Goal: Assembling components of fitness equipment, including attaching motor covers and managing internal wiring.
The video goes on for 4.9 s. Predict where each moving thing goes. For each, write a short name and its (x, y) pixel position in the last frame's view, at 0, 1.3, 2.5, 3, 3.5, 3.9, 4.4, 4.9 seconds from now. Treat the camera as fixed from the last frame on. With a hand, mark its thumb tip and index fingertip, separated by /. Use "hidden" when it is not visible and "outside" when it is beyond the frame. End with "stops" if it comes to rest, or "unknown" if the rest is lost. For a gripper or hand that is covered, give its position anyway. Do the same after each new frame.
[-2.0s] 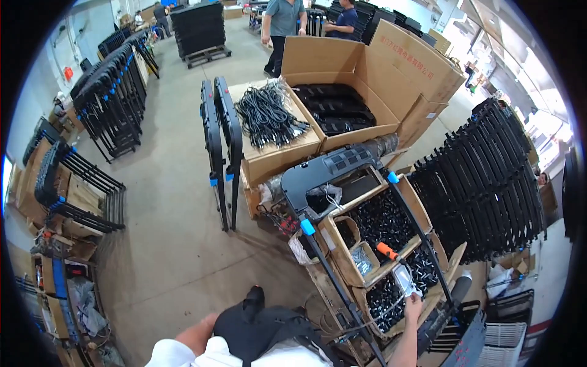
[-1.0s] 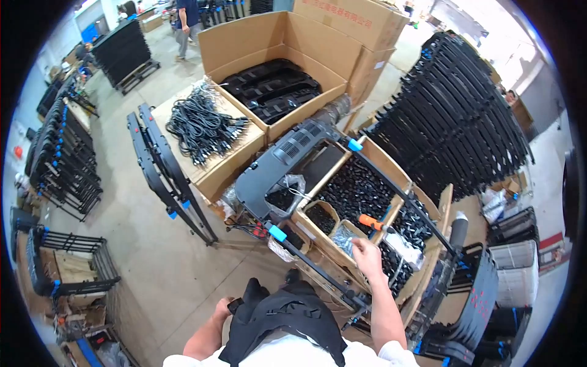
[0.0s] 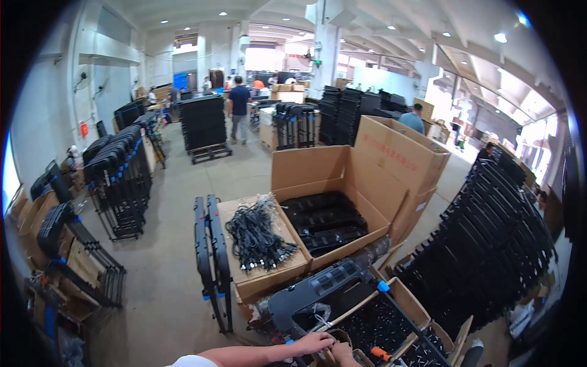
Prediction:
orange pneumatic screwdriver: (381, 354) (381, 354) (385, 342) (396, 346) (390, 337) (358, 306) (358, 299) (368, 279)
handful of small black screws: hidden (332, 340) (319, 352) (329, 339) (330, 325) (324, 303) (328, 300) (337, 297)
left hand: (333, 341)/(335, 343) (335, 331)/(343, 334) (322, 344)/(328, 350) (332, 332)/(338, 334) (333, 315)/(339, 318) (326, 293)/(332, 296) (329, 291)/(335, 293) (337, 287)/(343, 289)
right hand: (335, 343)/(337, 345) (335, 338)/(336, 332) (375, 337)/(385, 336) (386, 341)/(398, 336) (378, 325)/(395, 322) (344, 297)/(361, 291) (344, 291)/(359, 285) (355, 272)/(368, 266)

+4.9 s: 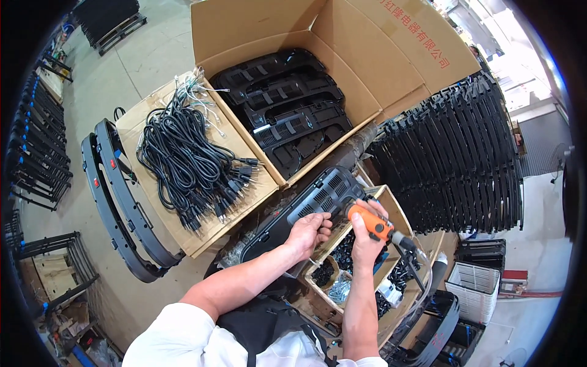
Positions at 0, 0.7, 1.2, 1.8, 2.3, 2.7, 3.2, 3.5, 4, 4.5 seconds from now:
orange pneumatic screwdriver: (371, 221) (360, 183) (357, 175) (370, 198) (371, 223) (369, 226) (366, 227) (365, 211) (354, 198) (346, 187)
handful of small black screws: (322, 228) hidden hidden hidden (315, 210) (314, 215) (318, 216) (319, 237) hidden hidden
left hand: (319, 214)/(328, 215) (307, 212)/(313, 188) (312, 209)/(315, 188) (316, 191)/(319, 198) (313, 192)/(322, 198) (314, 197)/(322, 203) (314, 200)/(326, 203) (319, 219)/(329, 225) (317, 233)/(323, 241) (308, 236)/(315, 240)
right hand: (356, 216)/(371, 203) (348, 181)/(359, 169) (342, 175)/(352, 163) (355, 195)/(368, 180) (355, 219)/(369, 202) (351, 222)/(367, 206) (347, 222)/(363, 206) (349, 205)/(364, 192) (340, 195)/(353, 181) (330, 186)/(338, 177)

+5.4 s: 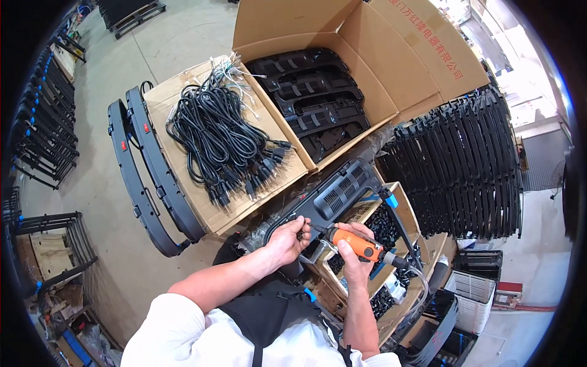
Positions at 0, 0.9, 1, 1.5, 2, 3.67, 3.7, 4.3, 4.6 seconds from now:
orange pneumatic screwdriver: (358, 244) (337, 234) (336, 232) (333, 231) (324, 224) (303, 240) (304, 241) (370, 310) (340, 366)
handful of small black screws: (301, 233) hidden hidden hidden hidden hidden hidden (300, 253) (339, 258)
left hand: (300, 217)/(307, 222) (303, 237)/(312, 243) (305, 237)/(312, 245) (299, 237)/(305, 240) (296, 232)/(302, 239) (294, 232)/(301, 235) (296, 233)/(302, 237) (301, 241)/(309, 244) (347, 247)/(350, 255)
right hand: (340, 243)/(355, 225) (323, 230)/(337, 213) (324, 229)/(337, 212) (320, 228)/(332, 210) (310, 225)/(317, 207) (299, 239)/(305, 225) (298, 239)/(304, 225) (356, 309)/(371, 297) (326, 366)/(335, 360)

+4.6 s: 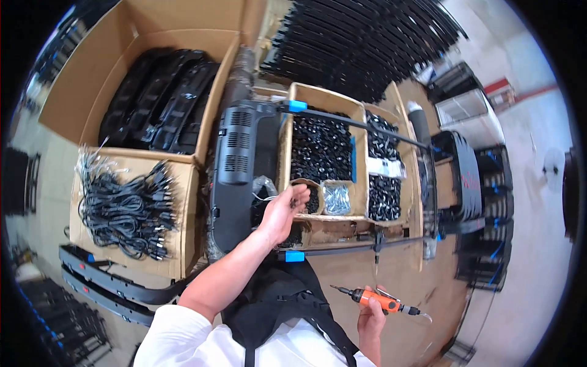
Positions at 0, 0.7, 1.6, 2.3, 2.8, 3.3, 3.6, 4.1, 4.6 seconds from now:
black treadmill handlebar frame with console: (234, 174) (234, 174) (234, 174) (231, 177) (159, 207) outside (53, 310) (152, 277) (153, 267)
orange pneumatic screwdriver: (379, 300) (336, 238) (329, 232) stops
left hand: (291, 187)/(304, 189) (308, 242)/(288, 246) (311, 239)/(295, 251) (292, 242)/(296, 239) (279, 296)/(288, 291) outside outside/(103, 361) (111, 316)/(108, 314) (105, 282)/(98, 275)
right hand: (373, 301)/(379, 287) (334, 232)/(332, 235) (351, 195)/(345, 192) (335, 111)/(339, 113) (456, 79)/(446, 67) unknown

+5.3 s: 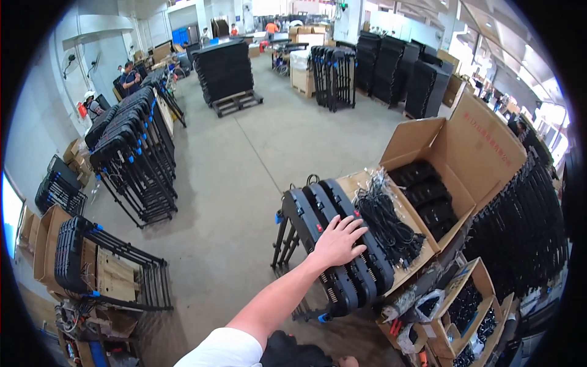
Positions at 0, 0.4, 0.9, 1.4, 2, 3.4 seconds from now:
left hand: (364, 248)/(365, 227) (366, 245)/(368, 224) (377, 307)/(380, 302) outside outside (255, 325)/(256, 323)
right hand: (336, 357)/(341, 358) (347, 360)/(347, 360) outside outside outside (368, 316)/(356, 315)

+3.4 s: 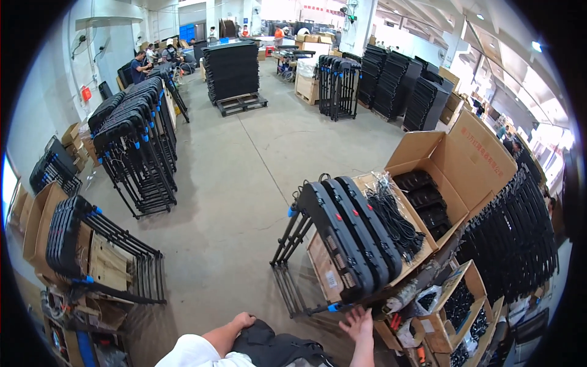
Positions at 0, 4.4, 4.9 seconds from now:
black treadmill handlebar frame with console: (332, 240) (282, 93) (290, 72)
black treadmill handlebar frame with console: (353, 234) (296, 93) (299, 72)
black treadmill handlebar frame with console: (373, 229) (303, 84) (304, 66)
left hand: (254, 319)/(254, 318) (286, 88)/(289, 97) (292, 70)/(293, 77)

